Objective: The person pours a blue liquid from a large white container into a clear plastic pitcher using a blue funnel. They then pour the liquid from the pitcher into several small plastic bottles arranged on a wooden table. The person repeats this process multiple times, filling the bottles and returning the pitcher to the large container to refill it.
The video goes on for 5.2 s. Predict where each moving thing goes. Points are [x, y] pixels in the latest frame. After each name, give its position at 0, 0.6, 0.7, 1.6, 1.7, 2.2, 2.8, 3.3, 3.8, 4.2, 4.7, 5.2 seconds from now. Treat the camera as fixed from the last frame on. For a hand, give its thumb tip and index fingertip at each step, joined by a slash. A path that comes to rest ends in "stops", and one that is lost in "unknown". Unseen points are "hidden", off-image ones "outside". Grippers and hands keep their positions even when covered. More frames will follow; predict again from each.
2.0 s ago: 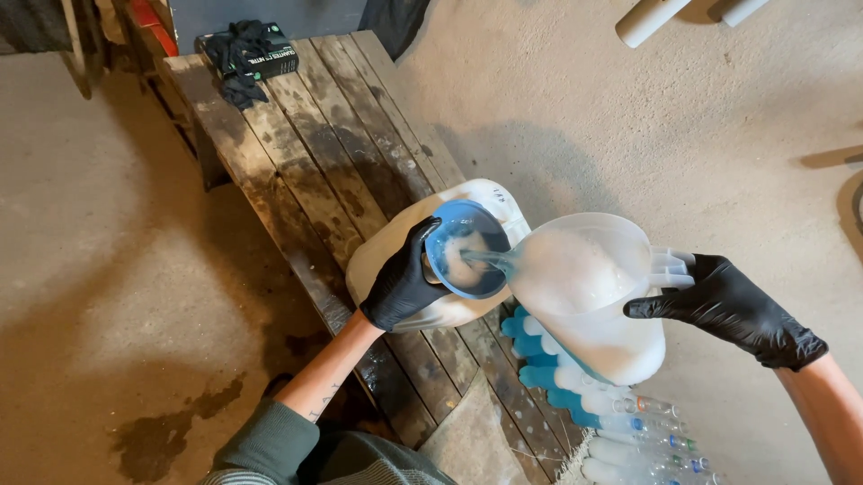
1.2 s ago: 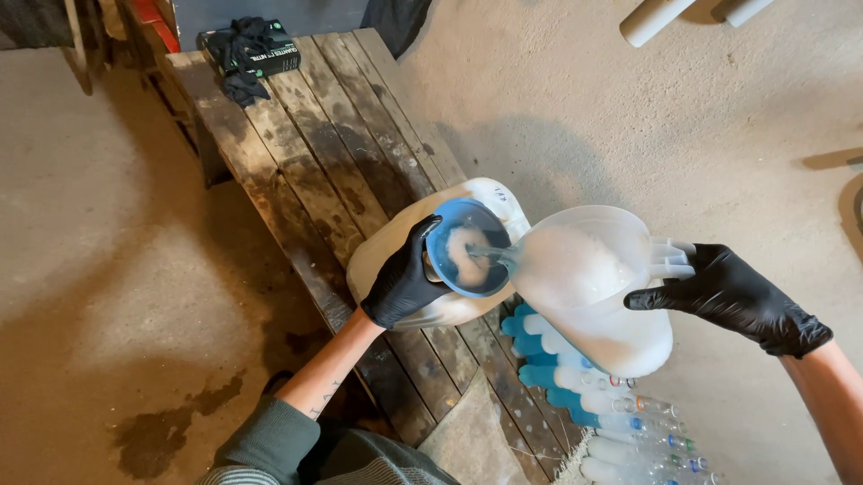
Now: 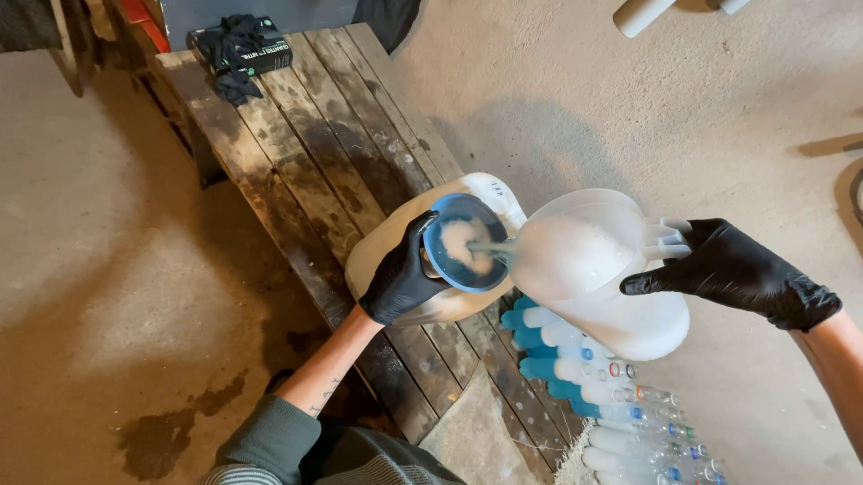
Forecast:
clear plastic pitcher with foam: [580, 248] [579, 244] [579, 244] [579, 242] [580, 240] [578, 232] [587, 223] [601, 226] [603, 286] [555, 410] [564, 479] [564, 470]
blue funnel: [465, 242] [467, 243] [467, 244] [468, 244] [468, 244] [468, 243] [470, 245] [471, 245] [475, 249] [474, 255] [500, 262] [431, 246]
left hand: [466, 284]/[439, 216] [465, 284]/[435, 216] [466, 286]/[437, 216] [467, 287]/[439, 214] [467, 282]/[440, 213] [463, 284]/[439, 217] [462, 281]/[440, 216] [463, 289]/[439, 217] [459, 286]/[435, 223] [443, 290]/[421, 226] [448, 270]/[428, 215] [388, 243]/[381, 230]
right hand: [628, 288]/[619, 244] [627, 284]/[617, 247] [626, 286]/[622, 251] [624, 285]/[628, 254] [624, 283]/[619, 240] [622, 285]/[631, 242] [641, 286]/[654, 226] [661, 286]/[690, 216] [628, 358]/[649, 322] [543, 454]/[564, 435] outside outside

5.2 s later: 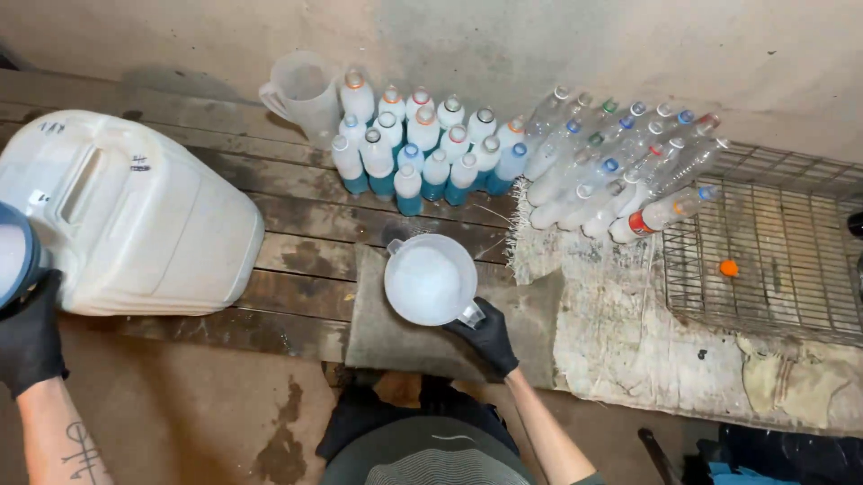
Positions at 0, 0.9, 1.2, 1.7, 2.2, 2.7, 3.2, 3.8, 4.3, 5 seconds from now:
small clear bottle with white neck ring: [461, 178] [464, 185] [469, 204] [542, 259] [499, 308] [507, 277] [526, 302] [500, 290] [519, 303] [583, 270]
clear bottle with white neck ring: [407, 189] [412, 190] [407, 191] [386, 203] [343, 237] [352, 274] [355, 284] [355, 266] stops
left hand: [57, 269]/[31, 268] [428, 209]/[387, 183] [424, 191]/[398, 180] [397, 204]/[372, 188] [359, 234]/[338, 208] [372, 277]/[358, 242] [389, 299]/[390, 261] [402, 291]/[405, 254] [402, 305]/[408, 256] [396, 296]/[402, 256]
right hand: [447, 324]/[457, 303] [456, 188]/[478, 160] [456, 203]/[484, 189] [533, 263]/[556, 225] [482, 319]/[469, 279] [486, 288]/[479, 251] [507, 316]/[501, 277] [474, 301]/[464, 263] [494, 317]/[476, 277] [561, 273]/[590, 242]

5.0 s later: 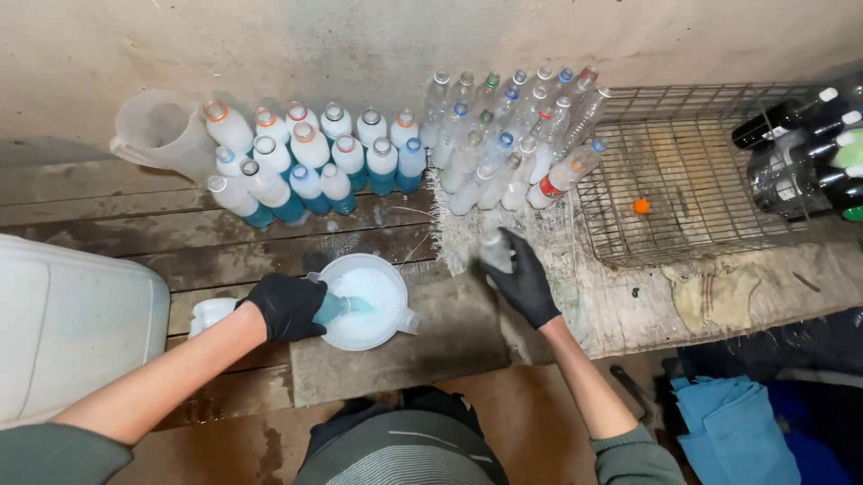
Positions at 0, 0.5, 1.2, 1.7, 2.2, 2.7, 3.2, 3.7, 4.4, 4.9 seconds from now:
small clear bottle with white neck ring: [500, 256] [589, 199] [581, 186] stops
clear bottle with white neck ring: [267, 313] [262, 322] [267, 330] [272, 336] [262, 284] [456, 213] [560, 206] [557, 202] [564, 212] [564, 212]
small bottle with blue neck ring: [411, 164] [411, 164] [411, 164] [414, 181] [428, 262] [407, 321] [428, 334] [425, 333] [410, 286] [397, 300]
left hand: [322, 332]/[320, 287] [320, 334]/[313, 291] [325, 336]/[315, 291] [327, 344]/[312, 294] [304, 290]/[299, 239] [461, 231]/[485, 190] [561, 226]/[588, 188] [559, 219]/[586, 183] [337, 176]/[332, 152] [346, 186]/[330, 164]
right hand: [478, 265]/[499, 228] [585, 197]/[621, 186] [444, 205]/[456, 176] [398, 187]/[422, 169] [416, 278]/[426, 230] [394, 334]/[396, 296] [383, 318]/[390, 288] [383, 319]/[383, 286] [371, 305]/[379, 272] [378, 318]/[386, 277]

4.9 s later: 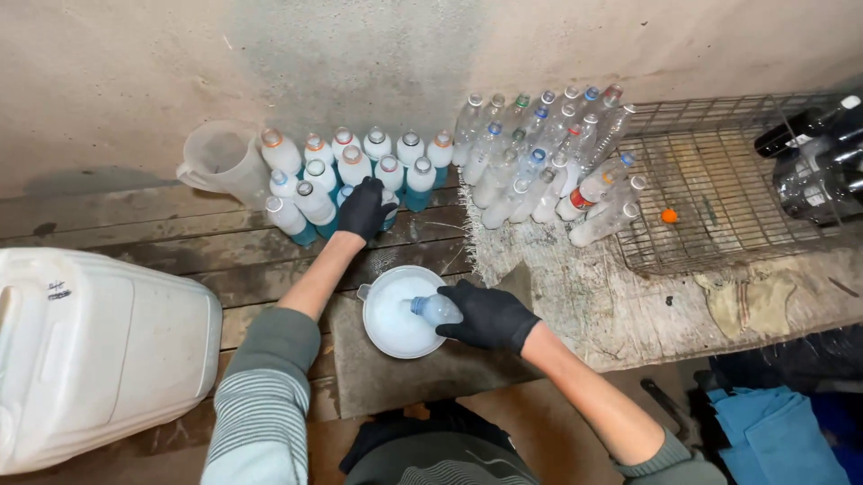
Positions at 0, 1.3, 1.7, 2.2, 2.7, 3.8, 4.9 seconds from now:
small bottle with blue neck ring: [452, 313] [561, 221] [561, 210] stops
slim clear bottle with white neck: [384, 209] [316, 329] [313, 344] [303, 347] [316, 312] [322, 318] [309, 286]
clear bottle with pale neck ring: [419, 182] [419, 182] [419, 184] [445, 197] [483, 295] [488, 297] [472, 298]
left hand: [394, 206]/[378, 186] [330, 298]/[330, 281] [378, 326]/[371, 311] [373, 328]/[367, 310] [384, 303]/[378, 283] [375, 315]/[386, 288] [365, 278]/[362, 273]
right hand: [439, 329]/[441, 290] [542, 238]/[560, 229] [410, 203]/[434, 159] [430, 204]/[454, 173] [450, 311]/[443, 272] [449, 320]/[430, 288] [437, 324]/[411, 285]

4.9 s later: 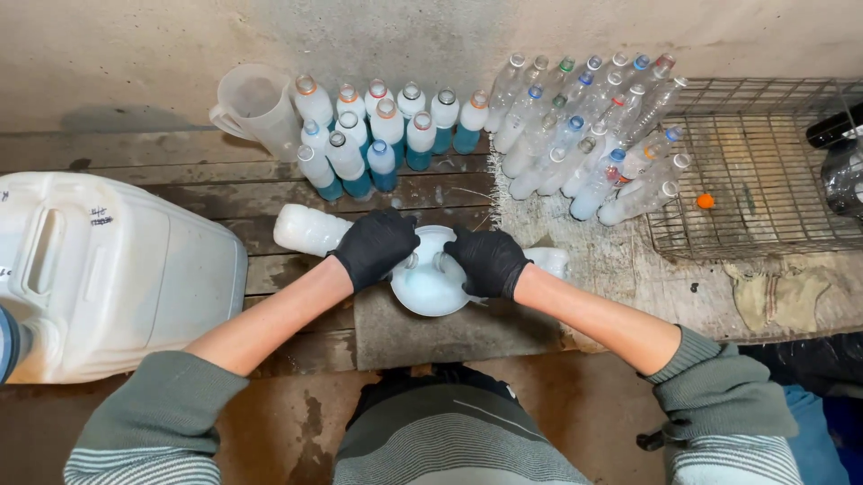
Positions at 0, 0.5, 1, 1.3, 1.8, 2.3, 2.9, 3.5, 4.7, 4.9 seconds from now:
slim clear bottle with white neck: [344, 240] [388, 214] [550, 201] [567, 200] [579, 197] [583, 201] [571, 203] [601, 235] stops
clear bottle with pale neck ring: [502, 267] [525, 281] [658, 243] [671, 217] [668, 211] [657, 211] stops
small bluish bottle with blue neck: [382, 164] [382, 164] [382, 164] [382, 164] [382, 164] [382, 164] [382, 164] [406, 175] [498, 305] [484, 295]
left hand: [400, 237]/[397, 231] [449, 243]/[460, 212] [577, 216]/[580, 195] [586, 210]/[594, 194] [598, 199]/[607, 174] [500, 188]/[494, 177] [392, 162]/[380, 132] [415, 166]/[404, 146] [365, 173]/[337, 136] [366, 181]/[345, 147]
right hand: [465, 289]/[442, 248] [492, 298]/[501, 248] [656, 239]/[697, 225] [666, 217]/[704, 204] [669, 212]/[708, 194] [574, 222]/[619, 207] [584, 188]/[603, 177] [546, 218]/[564, 207] [513, 328]/[504, 293] [498, 322]/[492, 285]

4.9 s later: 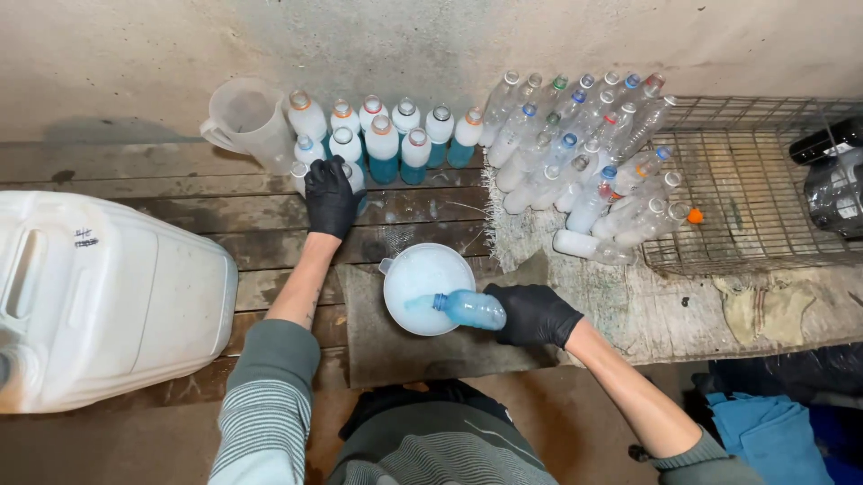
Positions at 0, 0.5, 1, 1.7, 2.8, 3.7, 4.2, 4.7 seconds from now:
small bluish bottle with blue neck: [480, 311] [496, 272] [516, 301] [493, 278] [518, 303] [554, 213] stops
large clear bottle with dark neck ring: [345, 182] [348, 221] [323, 262] [335, 316] [319, 296] [309, 301] [318, 310] [330, 302]
left hand: [360, 195]/[340, 161] [371, 225]/[332, 194] [342, 265]/[305, 237] [390, 314]/[387, 268] [394, 311]/[398, 266] [391, 316]/[391, 271] [392, 319]/[397, 268] [389, 301]/[394, 288]
right hand: [495, 340]/[489, 302] [508, 303]/[504, 266] [539, 332]/[523, 288] [507, 308]/[493, 255] [504, 318]/[510, 277] [544, 220]/[568, 201] [466, 225]/[466, 216] [404, 163]/[423, 124]

